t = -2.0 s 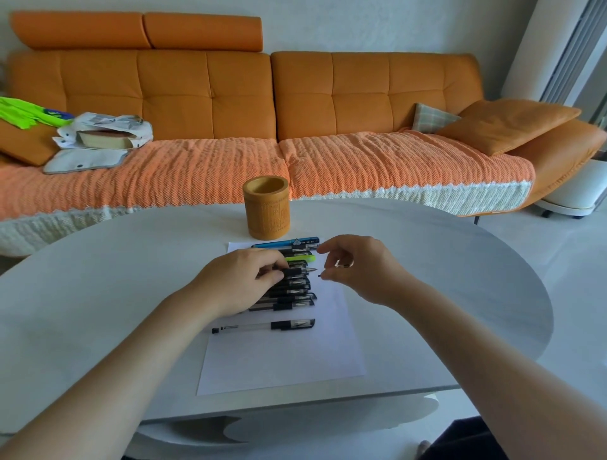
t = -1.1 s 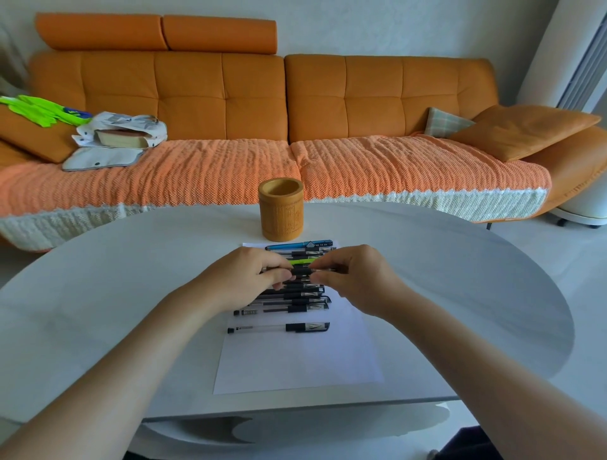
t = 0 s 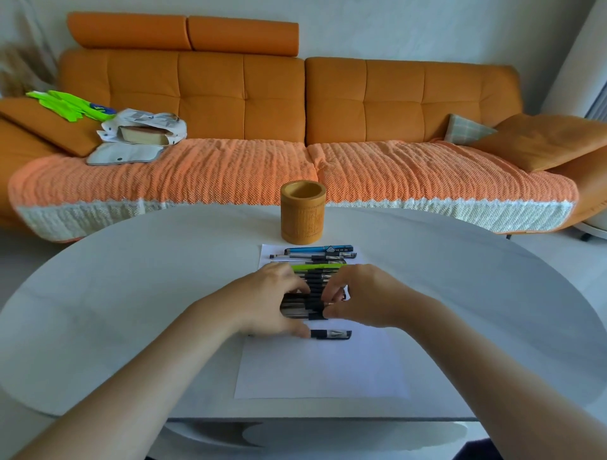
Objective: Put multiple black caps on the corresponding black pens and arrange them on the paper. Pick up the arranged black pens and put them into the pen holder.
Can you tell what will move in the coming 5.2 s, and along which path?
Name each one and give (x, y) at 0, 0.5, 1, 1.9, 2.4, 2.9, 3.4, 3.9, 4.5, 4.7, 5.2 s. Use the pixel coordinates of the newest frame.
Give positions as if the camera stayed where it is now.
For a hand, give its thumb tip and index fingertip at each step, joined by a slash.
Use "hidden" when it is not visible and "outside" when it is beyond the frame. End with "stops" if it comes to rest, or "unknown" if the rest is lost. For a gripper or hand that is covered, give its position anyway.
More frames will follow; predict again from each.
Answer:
bunch of black pens: (303, 314) (309, 315) (311, 313) (317, 278) (323, 261) (316, 244) (327, 163) (299, 176) (297, 192) (292, 188) (291, 187)
left hand: (313, 331)/(310, 286) (304, 332)/(307, 289) (307, 327)/(314, 295) (316, 289)/(313, 284) (341, 270)/(328, 288) (334, 252)/(324, 265) (282, 169)/(285, 170) (279, 162)/(289, 160) (292, 173)/(291, 154) (288, 169)/(287, 149) (313, 270)/(307, 255)
right hand: (322, 307)/(321, 299) (328, 333)/(320, 296) (334, 325)/(320, 297) (334, 286)/(324, 263) (331, 219)/(345, 192) (319, 207)/(311, 219) (336, 131)/(333, 131) (288, 161)/(288, 163) (286, 188)/(286, 173) (290, 187)/(295, 168) (319, 262)/(311, 251)

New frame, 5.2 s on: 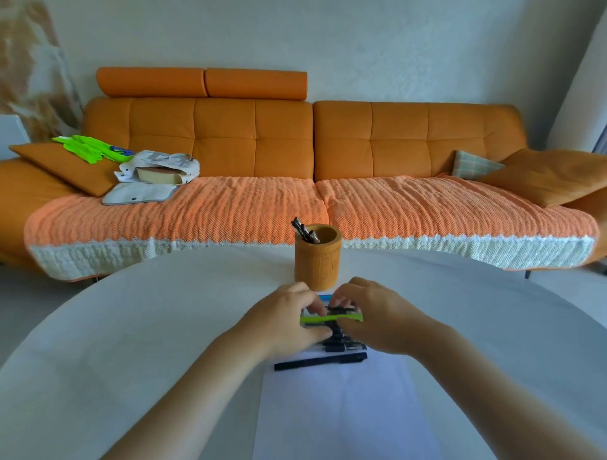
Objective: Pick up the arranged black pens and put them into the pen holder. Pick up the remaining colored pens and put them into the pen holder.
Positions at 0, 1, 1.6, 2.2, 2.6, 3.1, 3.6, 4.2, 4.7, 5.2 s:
bunch of black pens: (327, 343) (326, 343) (327, 348) (334, 300) (357, 241) (329, 204) (320, 225) (319, 235) (309, 229) (309, 229)
left hand: (333, 328)/(326, 310) (326, 360)/(327, 317) (324, 355)/(322, 343) (351, 312)/(357, 306) (312, 248)/(300, 235) (320, 220)/(304, 198) (307, 216)/(304, 201) (317, 211)/(319, 197) (307, 248)/(301, 247) (329, 320)/(335, 282)
right hand: (339, 318)/(329, 304) (342, 362)/(337, 323) (349, 361)/(345, 348) (329, 275)/(326, 279) (362, 206)/(357, 218) (324, 174)/(326, 181) (310, 221)/(308, 219) (307, 245)/(306, 222) (348, 278)/(337, 242) (353, 330)/(343, 288)

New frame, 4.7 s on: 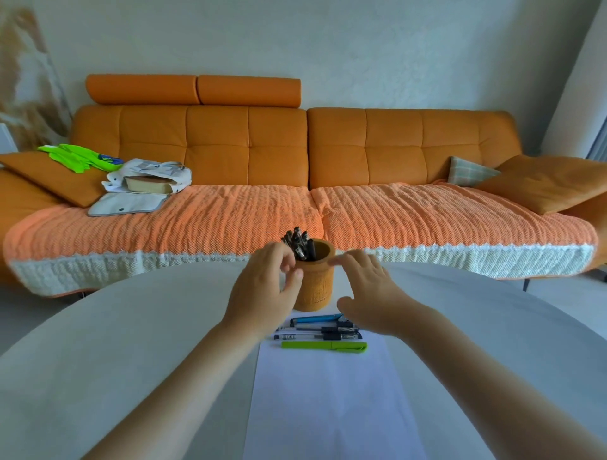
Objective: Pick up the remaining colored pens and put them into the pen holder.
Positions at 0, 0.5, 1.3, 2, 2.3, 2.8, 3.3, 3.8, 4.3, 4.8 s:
bunch of green, blue and black pens: (322, 333) (331, 338) (327, 349) (331, 315) (335, 304) (367, 234) (328, 219) (321, 239) (311, 238) (311, 238)
left hand: (297, 268)/(291, 268) (322, 345)/(328, 302) (320, 351)/(323, 338) (341, 326)/(343, 308) (355, 323)/(361, 310) (302, 255)/(276, 223) (312, 239)/(292, 207) (311, 235)/(299, 206) (311, 243)/(296, 210) (303, 226)/(298, 204)
right hand: (342, 300)/(330, 260) (348, 357)/(337, 308) (343, 363)/(336, 341) (335, 274)/(339, 264) (323, 286)/(317, 296) (363, 208)/(365, 212) (321, 200)/(324, 202) (310, 237)/(311, 232) (308, 224)/(304, 207) (305, 222)/(301, 208)

